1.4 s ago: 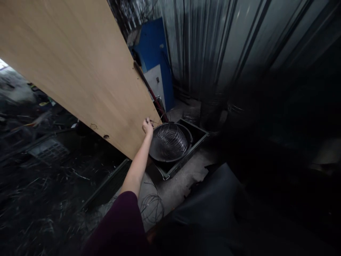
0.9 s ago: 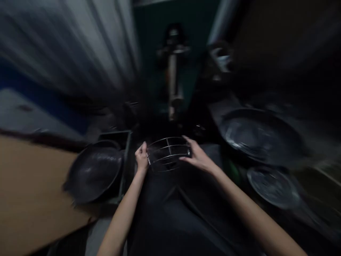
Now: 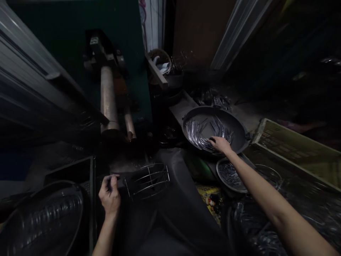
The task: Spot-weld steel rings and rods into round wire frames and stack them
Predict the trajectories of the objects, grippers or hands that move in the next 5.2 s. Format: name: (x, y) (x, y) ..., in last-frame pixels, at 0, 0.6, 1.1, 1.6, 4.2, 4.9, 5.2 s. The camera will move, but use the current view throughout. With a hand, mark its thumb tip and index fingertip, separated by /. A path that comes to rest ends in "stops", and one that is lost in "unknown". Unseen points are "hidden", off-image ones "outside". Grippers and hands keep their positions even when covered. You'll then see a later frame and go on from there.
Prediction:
round wire basket frame: (148, 182) (148, 182) (148, 182) (152, 177) (134, 160) stops
U-shaped steel handle wire: hidden (218, 124) (160, 143) (147, 153) (138, 141) stops
U-shaped steel handle wire: hidden hidden hidden hidden hidden (226, 119) (217, 114)
left hand: (114, 177)/(117, 178) (175, 174)/(179, 162) (155, 179)/(167, 180) (139, 183)/(126, 168) (116, 170)/(93, 160) (176, 183)/(179, 172) (203, 174)/(206, 165)
right hand: (208, 141)/(208, 140) (213, 117)/(211, 123) (150, 147)/(151, 152) (134, 148)/(137, 147) (204, 137)/(206, 137) (224, 121)/(224, 124) (213, 108)/(228, 118)

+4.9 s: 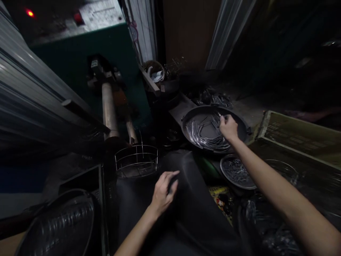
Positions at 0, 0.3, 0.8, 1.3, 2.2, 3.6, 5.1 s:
round wire basket frame: (136, 161) (136, 161) (136, 161) (136, 163) (132, 165) (160, 201) (154, 200)
U-shaped steel handle wire: (141, 141) (141, 141) (141, 141) (133, 145) (132, 151) (154, 164) (158, 165)
U-shaped steel handle wire: (220, 117) (202, 114) (152, 134) (133, 145) (136, 152) (152, 166) (153, 171)
left hand: (175, 182)/(178, 172) (198, 170)/(202, 162) (135, 181)/(127, 166) (125, 164)/(107, 153) (121, 162)/(104, 151) (146, 179)/(151, 171) (148, 153)/(151, 151)
right hand: (218, 119)/(218, 122) (198, 109)/(212, 117) (147, 141)/(148, 141) (126, 137)/(132, 137) (124, 137)/(127, 135) (151, 155)/(150, 156) (156, 200)/(162, 206)

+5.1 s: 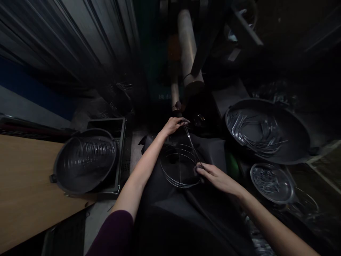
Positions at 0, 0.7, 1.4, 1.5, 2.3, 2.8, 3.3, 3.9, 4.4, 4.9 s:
round wire basket frame: (180, 166) (180, 167) (185, 163) (185, 157) (184, 126) (184, 122) (183, 124) (177, 123) (182, 132) (186, 145)
U-shaped steel handle wire: (189, 139) (189, 134) (196, 127) (195, 121) (182, 111) (184, 112) (179, 106) (176, 108) (185, 107) (197, 122)
U-shaped steel handle wire: (192, 142) (194, 134) (200, 127) (199, 121) (192, 111) (192, 113) (188, 107) (184, 108) (193, 108) (200, 122)
left hand: (190, 122)/(192, 122) (188, 121)/(193, 118) (182, 167)/(180, 151) (182, 162)/(177, 148) (180, 131)/(171, 110) (179, 126)/(173, 103) (176, 126)/(164, 106) (174, 124)/(160, 104) (173, 137)/(168, 114) (185, 137)/(187, 144)
right hand: (195, 168)/(194, 174) (178, 167)/(174, 168) (187, 143)/(190, 141) (187, 136)/(191, 136) (180, 101)/(188, 103) (181, 98)/(187, 100) (184, 98)/(192, 98) (180, 95)/(187, 95) unknown

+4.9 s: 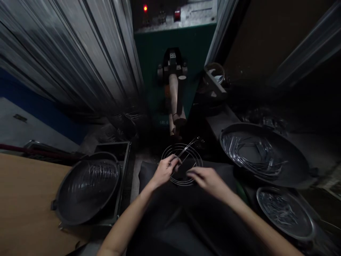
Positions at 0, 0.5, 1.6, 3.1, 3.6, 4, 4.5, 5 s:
round wire basket frame: (182, 165) (198, 235) (196, 240) (192, 215) (191, 211) (187, 210) (185, 212) (191, 212)
U-shaped steel handle wire: (189, 145) (194, 156) (189, 161) (178, 136) (179, 136) (179, 136) (177, 136) (179, 138)
U-shaped steel handle wire: (192, 145) (196, 158) (191, 162) (180, 137) (181, 136) (181, 136) (179, 137) (181, 139)
left hand: (180, 157)/(183, 164) (171, 155)/(170, 162) (180, 165)/(183, 159) (171, 138)/(172, 138) (171, 138)/(172, 140) (170, 137)/(170, 140) (168, 138)/(168, 140) (154, 149)/(157, 148)
right hand: (190, 168)/(186, 169) (224, 180)/(210, 180) (201, 168)/(195, 162) (190, 141)/(183, 135) (188, 139)/(189, 139) (188, 138)/(189, 140) (186, 138)/(186, 140) (200, 148)/(198, 152)

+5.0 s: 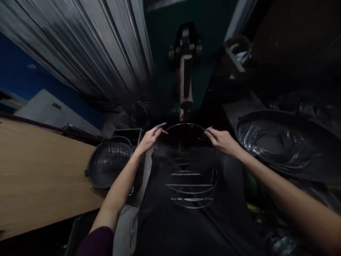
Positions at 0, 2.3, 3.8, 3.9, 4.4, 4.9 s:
round wire basket frame: (192, 188) (166, 142) (164, 139) stops
U-shaped steel handle wire: (187, 125) (186, 133) (183, 131) (183, 131) (185, 131) (182, 129)
left hand: (160, 134)/(164, 134) (155, 135)/(159, 134) (153, 132)/(158, 131) (154, 132)/(158, 131) (154, 130)/(158, 130) (153, 128)/(156, 127)

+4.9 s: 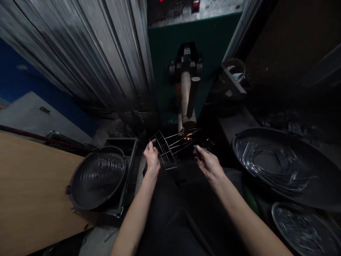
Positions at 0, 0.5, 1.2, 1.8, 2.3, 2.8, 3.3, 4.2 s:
round wire basket frame: (164, 151) (169, 159) (174, 170) (168, 161) (166, 157) (161, 156) stops
U-shaped steel handle wire: (181, 134) (187, 149) (192, 140) (190, 146) (188, 144) (183, 143) (183, 141) (180, 135)
U-shaped steel handle wire: (183, 143) (188, 153) (202, 159) (193, 152) (192, 151) (185, 148) (185, 147) (183, 144)
short steel rod: hidden hidden hidden hidden (203, 152) (188, 143) (187, 141) (186, 138)
left hand: (151, 140)/(155, 139) (165, 167)/(169, 167) (158, 156)/(162, 159) (154, 153)/(159, 154) (153, 150)/(157, 152) (149, 146)/(154, 147) (150, 143)/(155, 145) (150, 139)/(154, 142)
right hand: (195, 145)/(197, 146) (184, 150)/(182, 152) (199, 190)/(192, 188) (292, 218)/(309, 238) (203, 152)/(206, 154) (188, 146)/(191, 146) (186, 142)/(190, 144) (199, 147)/(201, 148)

